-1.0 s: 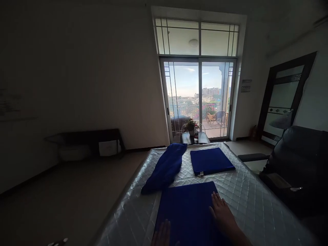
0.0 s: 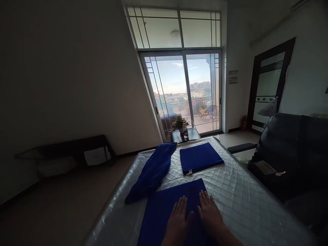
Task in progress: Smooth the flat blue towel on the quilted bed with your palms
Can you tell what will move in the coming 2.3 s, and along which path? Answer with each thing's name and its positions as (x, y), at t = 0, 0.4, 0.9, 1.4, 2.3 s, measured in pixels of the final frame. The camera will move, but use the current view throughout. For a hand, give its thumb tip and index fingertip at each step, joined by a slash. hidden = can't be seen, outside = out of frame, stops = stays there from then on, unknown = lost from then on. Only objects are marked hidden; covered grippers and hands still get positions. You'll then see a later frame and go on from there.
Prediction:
left hand: (191, 213)/(188, 200) (159, 214)/(156, 204) stops
right hand: (198, 207)/(198, 195) (198, 207)/(199, 194) (197, 204)/(198, 192) (193, 192)/(196, 182) (197, 193)/(195, 182)

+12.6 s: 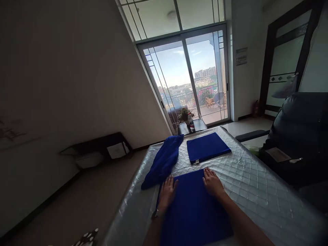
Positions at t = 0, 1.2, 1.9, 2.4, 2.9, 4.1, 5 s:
left hand: (177, 183)/(175, 177) (171, 185)/(167, 179) (186, 182)/(185, 176) (200, 184)/(203, 176) (170, 189)/(168, 182) (171, 189)/(163, 183) (203, 191)/(207, 180)
right hand: (203, 178)/(204, 169) (203, 179)/(204, 169) (203, 179)/(204, 170) (203, 180)/(203, 170) (204, 180)/(204, 171) (203, 187)/(205, 177) (203, 190)/(202, 177)

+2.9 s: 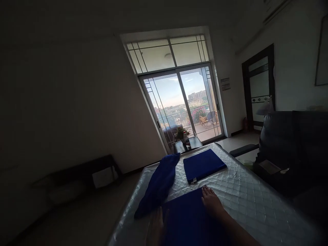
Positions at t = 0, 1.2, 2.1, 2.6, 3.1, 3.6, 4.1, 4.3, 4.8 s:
left hand: (167, 213)/(165, 206) (168, 214)/(160, 208) (202, 212)/(206, 198) unknown
right hand: (203, 198)/(201, 189) (202, 207)/(203, 195) (202, 211)/(200, 196) (202, 208)/(203, 195) (201, 208)/(203, 196) (205, 220)/(206, 206) stops

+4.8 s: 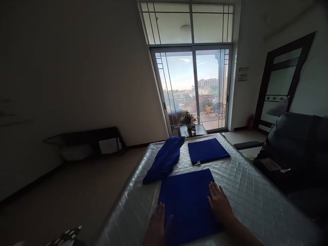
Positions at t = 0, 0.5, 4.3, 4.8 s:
left hand: (167, 218)/(166, 204) (178, 220)/(178, 205) unknown
right hand: (210, 197)/(208, 186) (212, 214)/(211, 200) (206, 199)/(208, 187) (206, 200)/(207, 188)

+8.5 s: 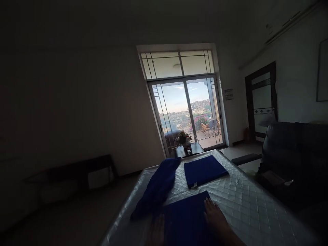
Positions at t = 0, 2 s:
right hand: (205, 213)/(204, 201) (203, 202)/(200, 192)

